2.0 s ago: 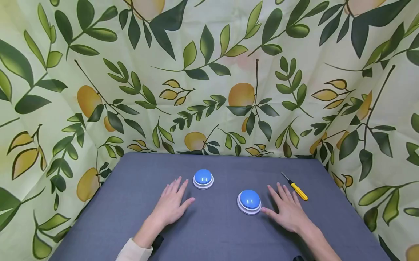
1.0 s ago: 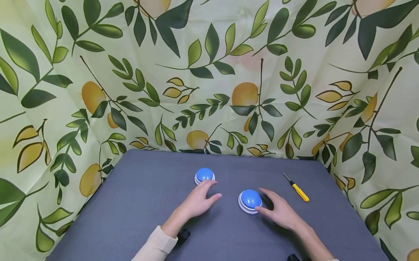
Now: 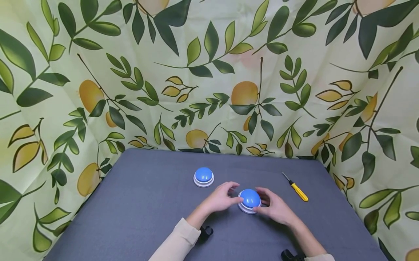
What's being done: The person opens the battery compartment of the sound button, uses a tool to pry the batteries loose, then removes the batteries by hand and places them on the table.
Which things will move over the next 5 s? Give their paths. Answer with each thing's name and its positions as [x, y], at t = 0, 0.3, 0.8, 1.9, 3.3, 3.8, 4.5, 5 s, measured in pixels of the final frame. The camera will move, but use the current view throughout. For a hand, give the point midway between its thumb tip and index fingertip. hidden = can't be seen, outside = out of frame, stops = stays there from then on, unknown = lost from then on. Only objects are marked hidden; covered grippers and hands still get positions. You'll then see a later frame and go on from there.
blue and white sound button: [249, 201] [249, 200] [250, 201] [240, 199] [228, 186] stops
left hand: [244, 194] [246, 199] [248, 202] [239, 199] [223, 188] [222, 186] [220, 186] [220, 191]
right hand: [256, 200] [256, 202] [256, 202] [247, 199] [237, 188] stops

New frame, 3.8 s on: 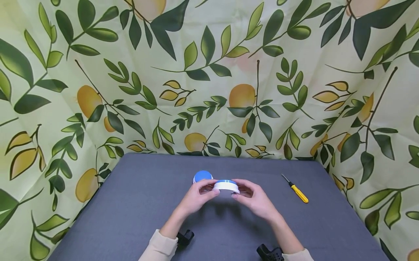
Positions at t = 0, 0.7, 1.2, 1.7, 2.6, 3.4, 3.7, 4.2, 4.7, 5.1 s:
blue and white sound button: [227, 187] [225, 188] [226, 189] [227, 193] [227, 197] [225, 187] [225, 184] stops
white battery cover: hidden hidden [234, 191] [235, 193] [235, 195] [232, 185] [231, 181] stops
left hand: [221, 189] [219, 189] [219, 194] [222, 194] [230, 198] [230, 188] [230, 185] [229, 184] stops
right hand: [234, 190] [233, 191] [235, 189] [235, 188] [232, 190] [235, 182] [236, 182] [234, 181] stops

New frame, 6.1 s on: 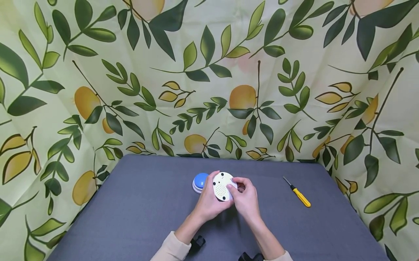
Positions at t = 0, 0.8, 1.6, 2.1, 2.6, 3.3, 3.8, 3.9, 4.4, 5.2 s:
white battery cover: [232, 183] [231, 183] [230, 181] [228, 180] [236, 179] [242, 173] [242, 172] [242, 174] [245, 176] [245, 178]
right hand: [233, 184] [234, 184] [233, 184] [233, 182] [240, 179] [248, 171] [248, 171] [248, 172] [250, 176] [251, 179]

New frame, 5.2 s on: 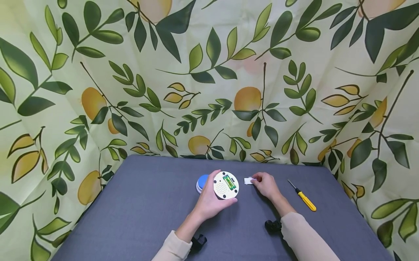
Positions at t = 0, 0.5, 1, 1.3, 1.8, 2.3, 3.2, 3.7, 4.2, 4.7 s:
yellow-handled screwdriver: [303, 197] [303, 197] [303, 197] [303, 197] [303, 197] [301, 195] [302, 194] [297, 192] [289, 192] [278, 189]
right hand: [255, 182] [259, 183] [270, 190] [282, 195] [301, 199] [308, 200] [310, 198] [303, 193] [295, 190] [283, 190]

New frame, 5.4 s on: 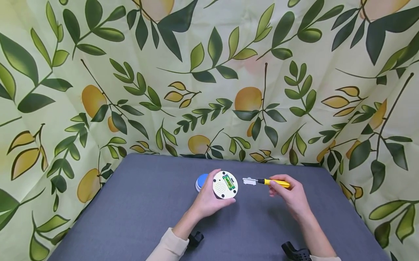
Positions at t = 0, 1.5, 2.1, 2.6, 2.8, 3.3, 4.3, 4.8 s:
yellow-handled screwdriver: [268, 182] [258, 187] stops
right hand: [274, 183] [263, 187] stops

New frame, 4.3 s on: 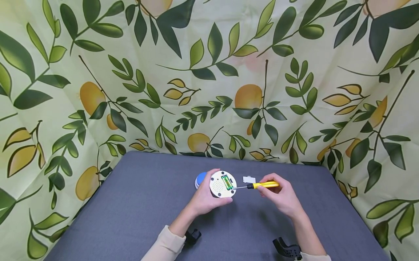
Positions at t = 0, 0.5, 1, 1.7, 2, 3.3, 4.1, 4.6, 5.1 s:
blue and white sound button: [223, 185] [222, 184] [222, 184] [225, 186] [224, 186] [227, 189] [228, 192] [229, 195] [230, 196]
yellow-handled screwdriver: [257, 186] [256, 186] [256, 186] [260, 183] [259, 181] [252, 177] [254, 181] [255, 183] [256, 184]
left hand: [228, 186] [227, 185] [226, 184] [229, 186] [229, 187] [232, 190] [234, 193] [235, 196] [235, 198]
right hand: [262, 187] [262, 188] [262, 188] [268, 184] [265, 182] [258, 179] [259, 182] stops

